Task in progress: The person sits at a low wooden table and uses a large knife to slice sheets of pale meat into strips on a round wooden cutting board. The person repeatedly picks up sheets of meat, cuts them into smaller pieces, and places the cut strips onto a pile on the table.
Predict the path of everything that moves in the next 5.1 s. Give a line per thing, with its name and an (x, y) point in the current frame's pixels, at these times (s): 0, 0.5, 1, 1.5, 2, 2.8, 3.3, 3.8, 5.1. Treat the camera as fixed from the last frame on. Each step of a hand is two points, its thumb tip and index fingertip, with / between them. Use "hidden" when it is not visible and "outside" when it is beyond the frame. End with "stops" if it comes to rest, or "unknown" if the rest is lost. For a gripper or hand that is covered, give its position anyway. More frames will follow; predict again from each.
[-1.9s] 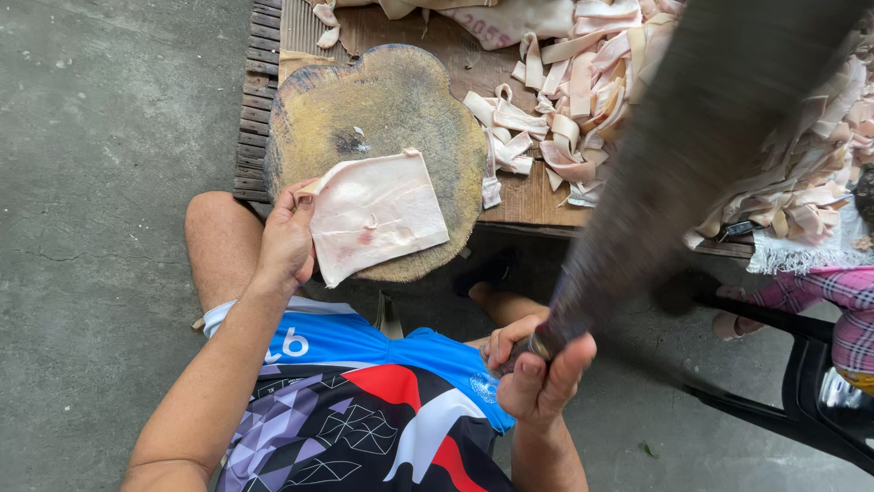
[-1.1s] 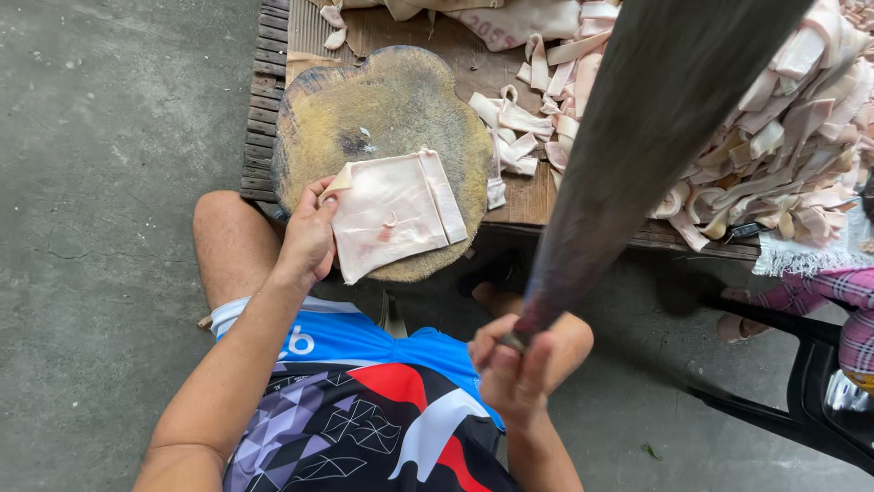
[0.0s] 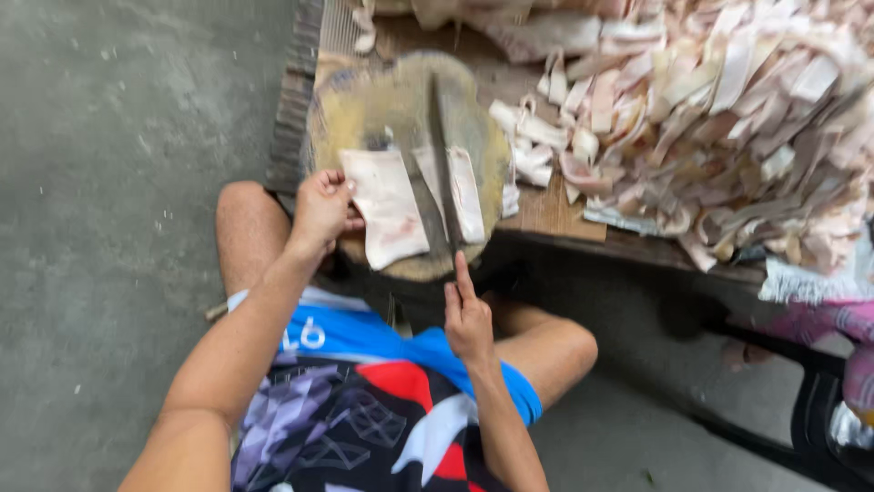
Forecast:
large knife: (445, 184) (439, 180) (566, 149) (429, 188) (598, 251) (519, 253) (497, 224) (510, 210) (543, 200)
square meat sheet with red spot: (388, 208) (402, 205) (403, 198) (403, 198) (538, 184) outside hidden hidden hidden
left hand: (352, 181)/(355, 179) (370, 182)/(371, 184) (337, 180)/(343, 184) (365, 209)/(361, 183) (521, 206)/(492, 134) outside outside outside outside
right hand: (449, 290)/(461, 255) (434, 302)/(447, 270) (507, 340)/(534, 302) (446, 297)/(465, 259) (541, 320)/(551, 302) (499, 303)/(515, 270) (483, 290)/(475, 269) (505, 276)/(493, 253) (531, 269)/(521, 251)

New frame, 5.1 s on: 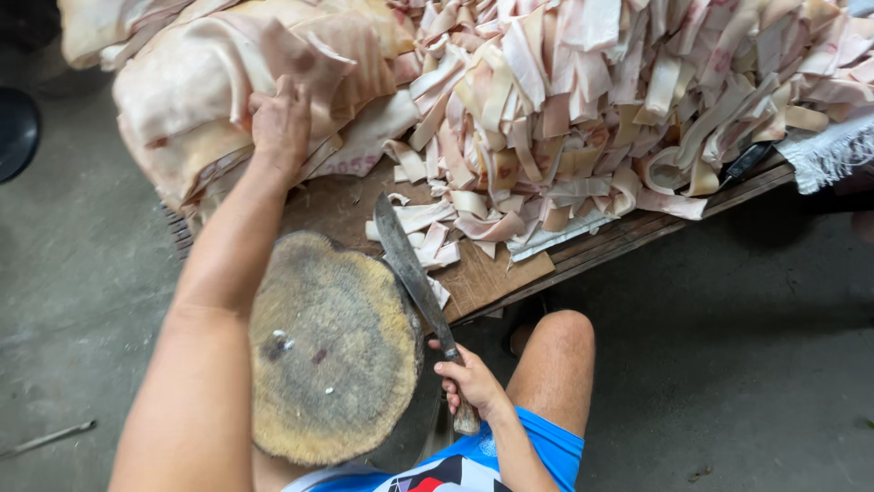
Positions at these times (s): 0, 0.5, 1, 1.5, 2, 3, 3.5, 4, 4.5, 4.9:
large knife: (419, 290) (438, 300) (538, 292) (306, 323) (317, 380) (310, 343) (253, 347) (300, 358) (263, 365) (285, 320)
long pale meat sheet: (225, 75) (110, 117) (227, 269) (294, 357) (293, 350) (291, 359) (277, 357) (279, 378) (261, 385) (263, 381)
left hand: (297, 125)/(298, 90) (94, 76)/(55, 30) unknown
right hand: (438, 370)/(432, 347) (457, 373)/(456, 347) (531, 382)/(531, 369) (383, 432)/(379, 388) outside/(354, 487) (383, 417)/(367, 383) (350, 445)/(332, 406) (373, 437)/(357, 399) (342, 448)/(322, 414) outside

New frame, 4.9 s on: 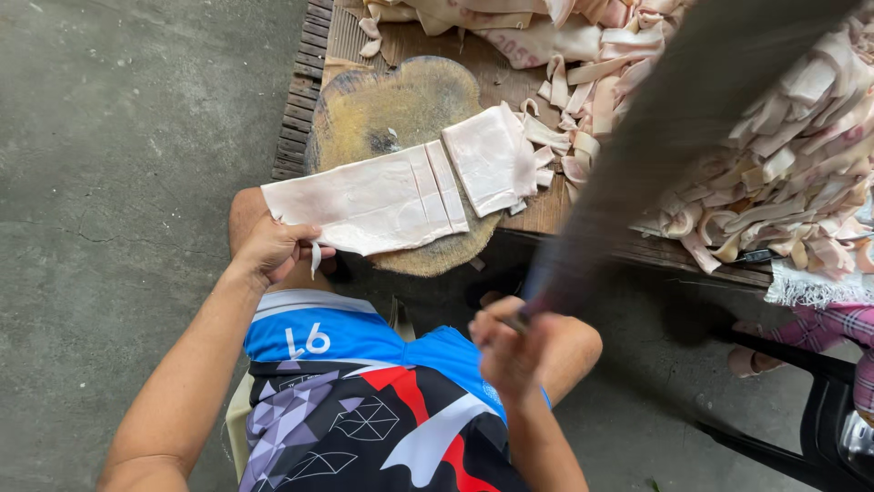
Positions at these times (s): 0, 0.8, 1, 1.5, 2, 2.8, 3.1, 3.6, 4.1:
large knife: (649, 150) (404, 191) (498, 167) (430, 185) (588, 163) (398, 185) (447, 170) (405, 204) (405, 172)
long pale meat sheet: (369, 205) (361, 215) (362, 218) (357, 207) (388, 215) (374, 205) (371, 214) stops
left hand: (316, 229)/(322, 211) (327, 233)/(332, 220) (327, 234)/(332, 223) (334, 230)/(338, 216) (344, 214)/(346, 203) (345, 211)/(346, 195) (338, 207)/(341, 193) (338, 205)/(336, 194) (337, 204)/(333, 194)
right hand: (488, 323)/(506, 302) (424, 301)/(435, 262) (486, 331)/(498, 290) (453, 301)/(462, 266) (482, 335)/(510, 321) (423, 307)/(431, 272) (456, 313)/(474, 270) (422, 311)/(431, 275) (417, 327)/(436, 297)

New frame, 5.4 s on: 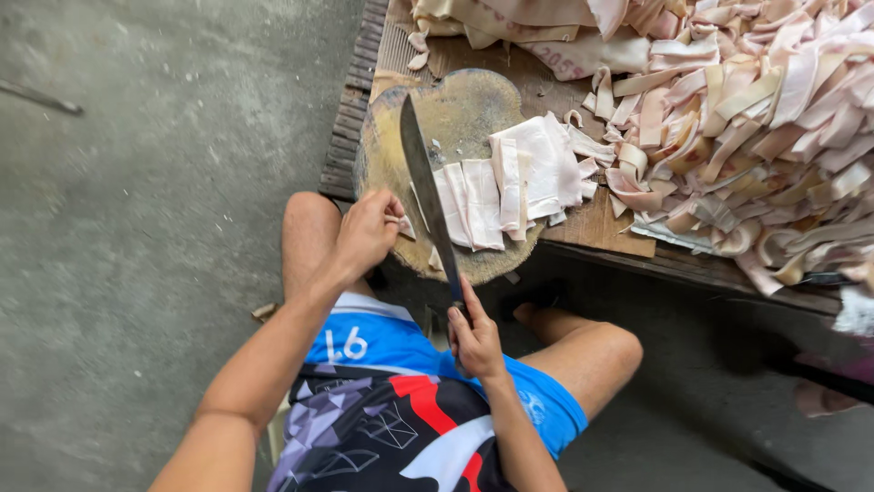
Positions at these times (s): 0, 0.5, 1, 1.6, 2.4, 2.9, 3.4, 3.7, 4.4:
large knife: (429, 202) (468, 213) (457, 219) (439, 212) (406, 198) (433, 191) (389, 196) (409, 189) (565, 198)
small meat scrap: (404, 223) (426, 222) (417, 207) (407, 241) (413, 237) (398, 242) (397, 238) (398, 236) hidden
left hand: (394, 219)/(397, 212) (413, 232)/(404, 207) (423, 222)/(419, 215) (391, 239)/(391, 228) (393, 233)/(392, 230) (382, 230)/(385, 220) (380, 231)/(381, 223) (380, 231)/(379, 220) (462, 215)/(467, 195)
right hand: (453, 313)/(465, 273) (471, 330)/(480, 293) (466, 330)/(475, 295) (459, 331)/(473, 292) (438, 323)/(448, 284) (446, 325)/(459, 286) (424, 322)/(431, 282) (431, 326)/(442, 289) (526, 319)/(557, 289)

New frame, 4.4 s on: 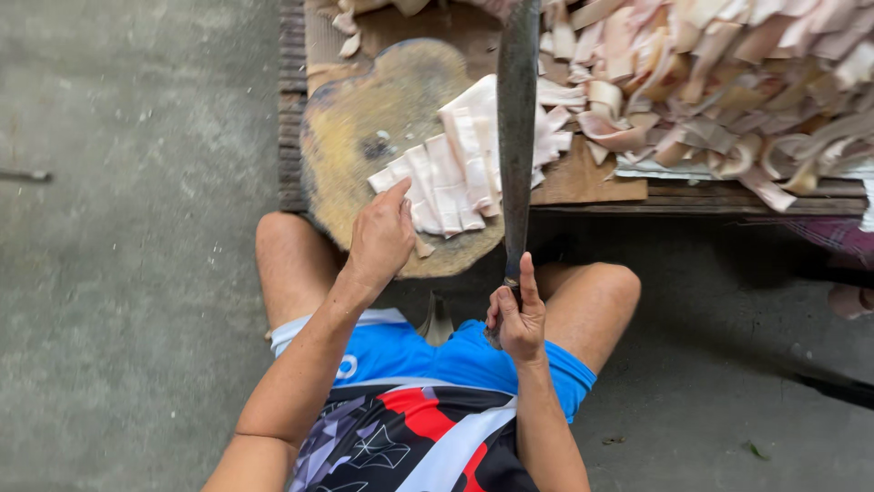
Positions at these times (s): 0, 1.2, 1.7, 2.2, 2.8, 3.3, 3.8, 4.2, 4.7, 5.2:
large knife: (516, 157) (551, 171) (544, 170) (533, 180) (498, 173) (446, 182) (464, 217) (468, 231) (459, 187) (474, 219)
bunch of meat strips: (440, 184) (430, 209) (426, 203) (434, 214) (411, 188) (404, 220) (457, 195) hidden hidden hidden
left hand: (406, 201)/(408, 178) (439, 184)/(442, 163) (435, 142)/(429, 153) (376, 242)/(474, 203) (391, 206)/(392, 191) (385, 212)/(401, 197) (499, 170)/(491, 135) (805, 34)/(773, 25) (437, 230)/(422, 208) (517, 172)/(513, 147)
right hand: (501, 292)/(527, 254) (525, 279)/(552, 246) (523, 279)/(548, 246) (514, 282)/(540, 246) (498, 288)/(516, 249) (471, 288)/(477, 248) (469, 286)/(475, 243) (473, 285)/(484, 236) (475, 287)/(490, 239) (476, 281)/(491, 230)

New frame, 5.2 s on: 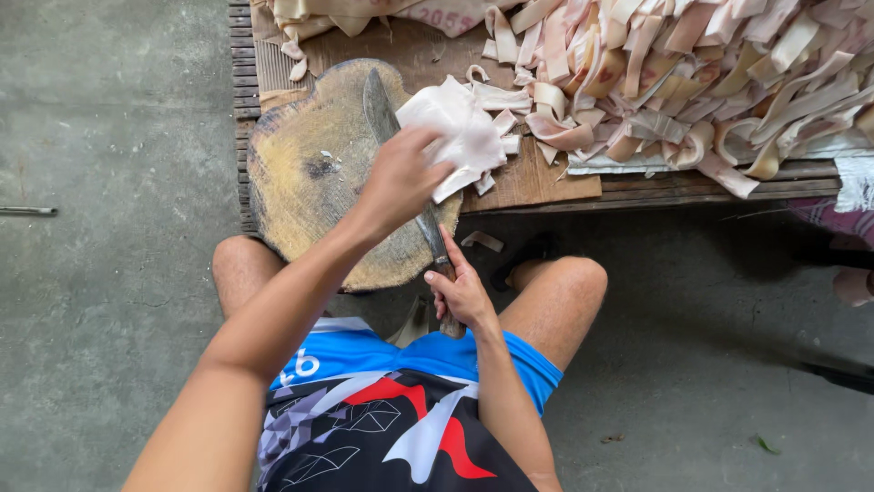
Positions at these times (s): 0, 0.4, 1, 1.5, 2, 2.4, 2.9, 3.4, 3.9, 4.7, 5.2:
large knife: (423, 216) (413, 159) (439, 147) (400, 148) (416, 118) (395, 176) (359, 167) (510, 89) (392, 151) (368, 169) (420, 153)
square pale meat piece: (457, 133) (450, 125) (410, 199) (354, 216) (359, 210) (356, 216) (351, 212) (352, 208) (354, 208) (353, 201) (319, 218)
left hand: (449, 167)/(444, 142) (511, 143)/(508, 115) (338, 149)/(347, 143) (316, 196)/(322, 188) (312, 195)/(317, 189) (310, 192)/(313, 182) (310, 191)/(313, 183) (309, 192)/(311, 184) (322, 185)/(322, 175) (319, 180)/(322, 173) (295, 210)/(280, 193)
right hand: (427, 277)/(443, 226) (437, 267)/(454, 225) (452, 276)/(471, 231) (428, 265)/(437, 227) (433, 289)/(440, 244) (423, 276)/(429, 239) (399, 281)/(400, 243) (421, 309)/(422, 275) (418, 274)/(425, 234) (404, 282)/(405, 245) (435, 270)/(447, 230)

